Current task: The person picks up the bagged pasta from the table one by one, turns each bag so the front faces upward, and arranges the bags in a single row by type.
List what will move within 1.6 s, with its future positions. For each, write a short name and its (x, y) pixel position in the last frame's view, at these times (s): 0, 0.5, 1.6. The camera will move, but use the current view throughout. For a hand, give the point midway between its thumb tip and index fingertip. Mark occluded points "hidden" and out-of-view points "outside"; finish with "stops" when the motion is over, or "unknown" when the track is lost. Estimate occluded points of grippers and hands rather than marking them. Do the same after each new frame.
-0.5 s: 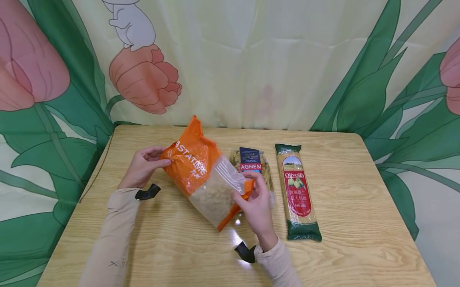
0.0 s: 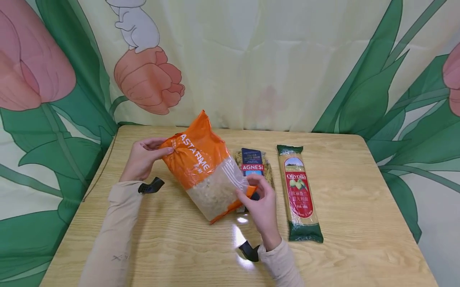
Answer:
orange and clear pasta bag: (205, 170) (203, 171) (192, 179)
right hand: (243, 185) (238, 187) (218, 197)

